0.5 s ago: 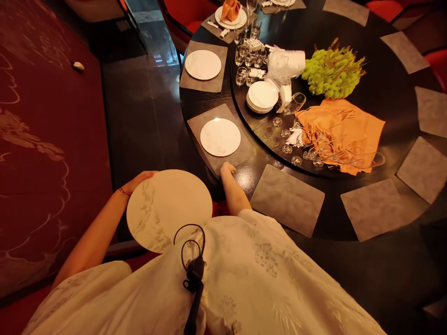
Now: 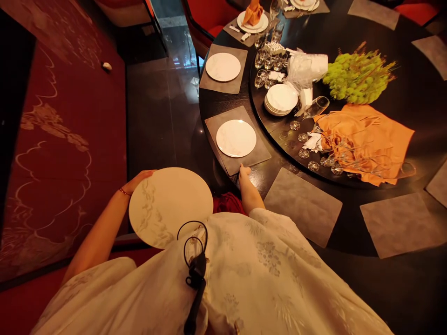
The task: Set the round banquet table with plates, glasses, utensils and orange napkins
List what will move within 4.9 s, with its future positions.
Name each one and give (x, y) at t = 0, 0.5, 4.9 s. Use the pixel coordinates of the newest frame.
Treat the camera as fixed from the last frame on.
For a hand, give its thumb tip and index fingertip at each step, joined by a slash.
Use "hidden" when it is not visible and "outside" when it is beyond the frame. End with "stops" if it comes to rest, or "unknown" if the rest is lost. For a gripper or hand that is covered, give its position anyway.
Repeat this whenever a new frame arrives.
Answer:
stack of large white plates: (171, 207) (170, 194) outside
left hand: (156, 173)/(164, 175) (161, 159)/(165, 164) outside/(411, 274)

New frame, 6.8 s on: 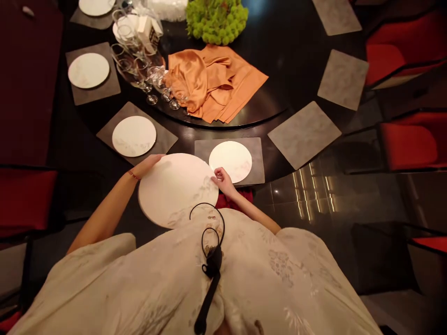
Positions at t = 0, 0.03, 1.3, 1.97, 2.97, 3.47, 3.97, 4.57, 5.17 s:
stack of large white plates: (178, 190) (185, 188) (296, 171) (373, 147) (389, 103) (395, 93) (426, 35) (407, 4) (410, 18)
large white plate: hidden hidden (310, 136) (317, 130) stops
large white plate: hidden hidden hidden hidden (374, 68) (350, 81) (351, 86) stops
left hand: (165, 157)/(173, 163) (176, 154)/(181, 160) (287, 139)/(277, 149) (375, 116)/(354, 126) (375, 75)/(359, 93) (381, 70)/(363, 90) (420, 6)/(403, 27) outside (392, 20)/(391, 30)
right hand: (211, 174)/(213, 174) (217, 178)/(220, 176) (328, 131)/(323, 136) (381, 130)/(374, 135) (390, 63)/(376, 72) (359, 79)/(363, 84) (439, 36)/(424, 35) outside (338, 4)/(334, 7)

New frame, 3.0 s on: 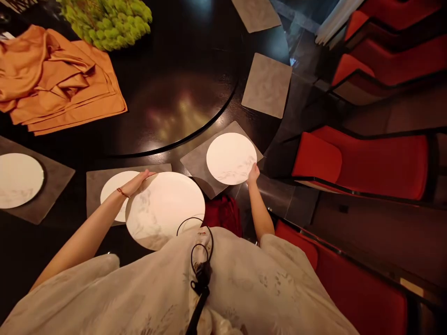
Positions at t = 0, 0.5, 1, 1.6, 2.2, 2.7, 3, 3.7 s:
stack of large white plates: (166, 210) (194, 202) (271, 156) (290, 110) (288, 127) (314, 95) (328, 73) (270, 11)
large white plate: (231, 158) (223, 157) (219, 163) (219, 163) (219, 163) (219, 163) (219, 163) hidden
large white plate: hidden hidden hidden (318, 86) (284, 64) (280, 74) (282, 70) (285, 55)
left hand: (151, 169)/(162, 178) (174, 167)/(181, 177) (271, 119)/(264, 133) (286, 80)/(278, 96) (267, 118)/(266, 128) (292, 92)/(294, 102) (308, 70)/(309, 78) (265, 19)/(267, 24)
right hand: (256, 162)/(249, 163) (241, 160)/(243, 168) (289, 165)/(290, 153) (323, 103)/(316, 107) (266, 72)/(266, 74) (269, 78)/(266, 77) (271, 77)/(269, 78) (286, 9)/(281, 9)

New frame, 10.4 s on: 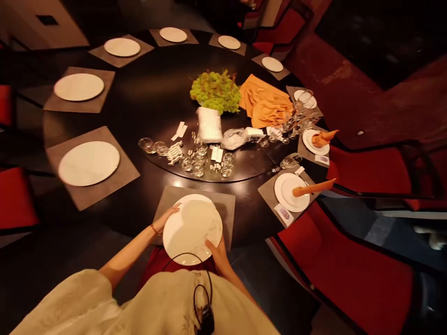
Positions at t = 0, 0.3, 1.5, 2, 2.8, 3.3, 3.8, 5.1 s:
stack of small white plates: (193, 232) (104, 287) outside outside outside outside outside outside
small white plate: hidden hidden (158, 238) (60, 265) stops
small white plate: hidden hidden hidden hidden (45, 197) (132, 196) hidden (177, 241)
left hand: (180, 210)/(187, 207) (78, 255)/(110, 246) outside outside outside outside outside outside
right hand: (206, 242)/(211, 228) (132, 300)/(140, 289) (191, 234)/(190, 237) (50, 237)/(59, 239) (100, 203)/(106, 201) (151, 208)/(149, 209) unknown

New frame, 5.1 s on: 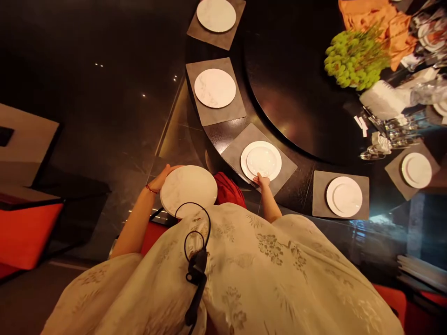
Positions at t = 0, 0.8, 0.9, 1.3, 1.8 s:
stack of small white plates: (189, 191) (175, 197) (175, 197) (180, 198) (179, 198)
small white plate: (261, 162) (272, 181) (273, 184) (293, 220) (293, 220)
small white plate: hidden (209, 156) (218, 146) (234, 157) (262, 178)
left hand: (168, 164)/(188, 169) (147, 179)/(166, 177) (147, 179)/(166, 176) (157, 178)/(174, 176) (154, 180)/(173, 177)
right hand: (258, 173)/(257, 177) (224, 144)/(223, 143) (229, 137)/(229, 136) (240, 146)/(241, 144) (237, 162)/(240, 157)

